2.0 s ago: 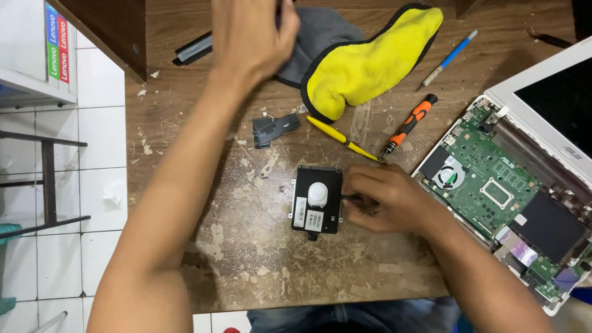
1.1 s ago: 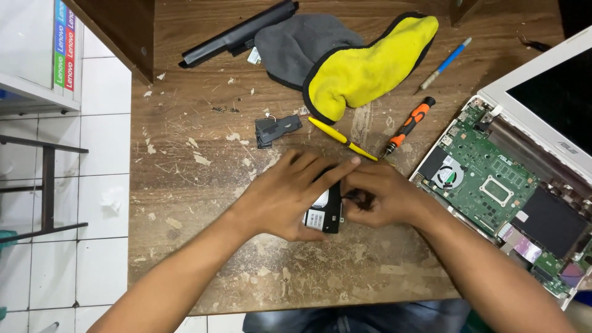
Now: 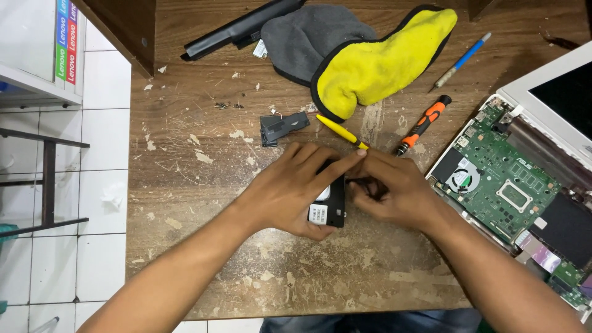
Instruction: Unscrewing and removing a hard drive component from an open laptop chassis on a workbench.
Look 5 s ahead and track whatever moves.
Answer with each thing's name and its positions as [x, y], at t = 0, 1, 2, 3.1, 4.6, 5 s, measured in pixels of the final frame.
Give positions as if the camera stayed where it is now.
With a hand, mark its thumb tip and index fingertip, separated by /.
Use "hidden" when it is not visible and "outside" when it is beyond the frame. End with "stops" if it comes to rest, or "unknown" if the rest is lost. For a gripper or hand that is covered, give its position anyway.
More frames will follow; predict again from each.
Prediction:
hard drive with black cover flap: [327, 196] [327, 195] [339, 213] [333, 209] [339, 218] [338, 220]
small black brush: [366, 187] [374, 176] [362, 186] [355, 187] [358, 203] [367, 193]
left hand: [333, 232]/[356, 155] [339, 229]/[357, 159] [321, 180]/[318, 187] [303, 179]/[300, 186] [315, 199]/[318, 201] [309, 203]/[318, 209]
right hand: [352, 186]/[355, 183] [356, 173]/[362, 176] [347, 186]/[350, 183] [341, 187]/[336, 181] [340, 205]/[338, 200] [348, 203]/[345, 196]

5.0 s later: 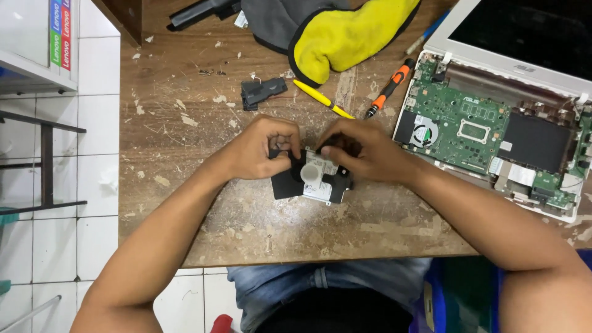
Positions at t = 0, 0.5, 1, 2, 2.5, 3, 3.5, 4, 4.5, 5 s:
hard drive with black cover flap: [314, 174] [320, 165] [315, 170] [315, 173] [313, 172] [316, 169] [324, 160] [317, 155] stops
small black brush: [337, 143] [340, 140] [336, 135] [332, 144] [331, 150] [337, 150] [341, 142] [342, 144] [338, 156] [338, 143]
left hand: [287, 159]/[295, 163] [292, 152]/[309, 156] [299, 156]/[310, 142] [296, 160]/[297, 152] [294, 158]/[295, 151] [293, 157]/[285, 149] [312, 160]/[290, 148] [289, 156]/[301, 131] [289, 152]/[299, 132] [291, 155]/[297, 137]
right hand: [320, 153]/[317, 147] [321, 140]/[320, 133] [325, 143]/[322, 133] [322, 148]/[318, 142] [319, 154]/[315, 149] [321, 151]/[319, 145] [328, 142]/[323, 138] [327, 142]/[322, 139] [320, 158]/[315, 155] [320, 144]/[319, 139]

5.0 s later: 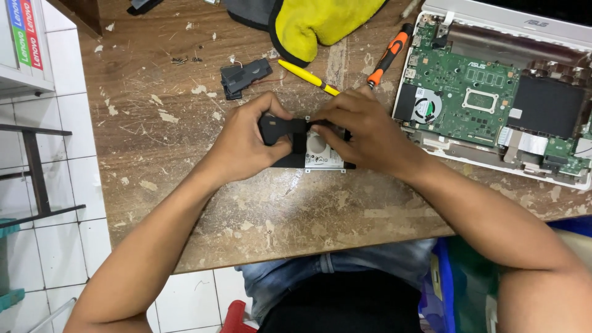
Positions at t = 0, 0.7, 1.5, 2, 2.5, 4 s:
hard drive with black cover flap: [314, 144] [313, 143] [315, 142] [317, 141] [319, 155] [320, 157]
small black brush: [333, 129] [336, 142] [348, 161] [344, 150] [340, 133] hidden
left hand: [284, 146]/[288, 125] [286, 147]/[290, 127] [285, 145]/[291, 123] [284, 145]/[292, 122] [287, 151]/[299, 130] [287, 153]/[300, 129]
right hand: [314, 132]/[312, 125] [318, 149]/[317, 145] [328, 166]/[331, 162] [326, 151]/[327, 146] [326, 138]/[325, 129] [350, 133]/[344, 129]

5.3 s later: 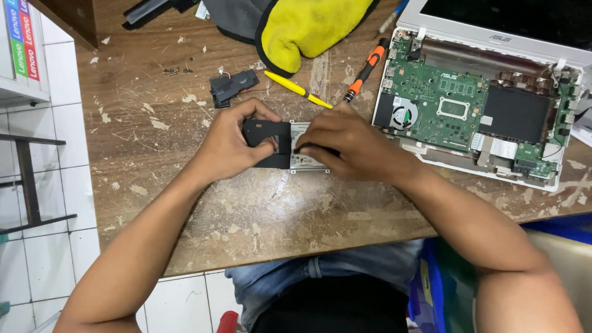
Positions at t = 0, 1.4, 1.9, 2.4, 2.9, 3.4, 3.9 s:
small black brush: [318, 149] [317, 159] [314, 156] [319, 129] [318, 135] [319, 135] [323, 131]
right hand: [302, 156]/[298, 154] [301, 159]/[295, 155] [294, 158]/[288, 157] [299, 128]/[292, 123] [301, 134]/[296, 130] [306, 131]/[300, 127] [315, 132]/[312, 127]

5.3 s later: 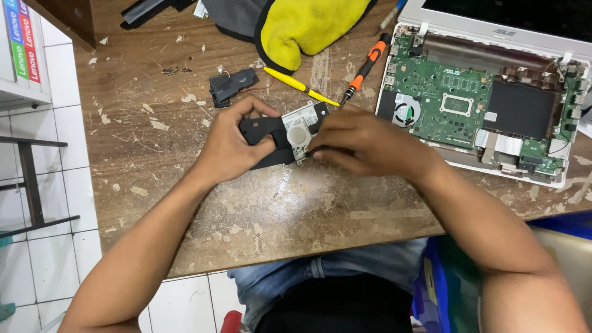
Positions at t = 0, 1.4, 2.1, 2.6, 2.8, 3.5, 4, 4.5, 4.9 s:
hard drive with black cover flap: [295, 136] [309, 141] [311, 140] [311, 144] [307, 148] [297, 122] [306, 129] [309, 142] [311, 146]
small black brush: [329, 151] [356, 107] [349, 105] [345, 122] [345, 121] [340, 104] [355, 101] [367, 104] [372, 106]
left hand: [270, 143]/[279, 120] [300, 160]/[299, 111] [310, 179]/[310, 146] [305, 171]/[309, 134] [301, 176]/[304, 122] [288, 134]/[281, 103] [324, 116]/[309, 99] [324, 126]/[322, 118] [325, 131]/[322, 128]
right hand: [314, 154]/[309, 151] [344, 114]/[354, 115] [338, 108]/[334, 104] [334, 130]/[335, 130] [333, 130]/[337, 132] [330, 120]/[324, 119] [347, 109]/[340, 107] [349, 106]/[348, 100] [353, 109]/[348, 106]

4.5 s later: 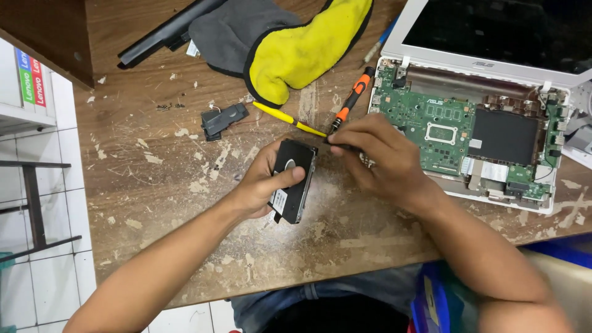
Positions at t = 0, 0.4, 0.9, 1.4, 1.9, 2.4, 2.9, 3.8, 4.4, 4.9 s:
hard drive with black cover flap: [293, 180] [296, 184] [294, 184] [288, 180] [288, 180] [290, 178] [290, 178] [288, 174] [297, 172] [280, 162]
small black brush: [346, 146] [349, 150] [348, 146] [336, 159] [325, 170] [312, 200] [304, 222] [336, 178] [338, 146] [326, 176]
left hand: [307, 166]/[305, 156] [308, 170]/[307, 166] [309, 171]/[304, 165] [291, 148]/[302, 155] [293, 143]/[305, 154] [296, 141]/[308, 154] [294, 141]/[307, 153] [292, 138]/[305, 156] [309, 151]/[303, 145] [288, 143]/[275, 139]
right hand: [329, 149]/[328, 143] [331, 153]/[327, 150] [332, 150]/[329, 147] [325, 158]/[321, 155] [307, 173]/[304, 170] [297, 188]/[293, 186] [290, 216]/[285, 214] [318, 187]/[312, 181] [325, 148]/[322, 143] [310, 180]/[306, 177]

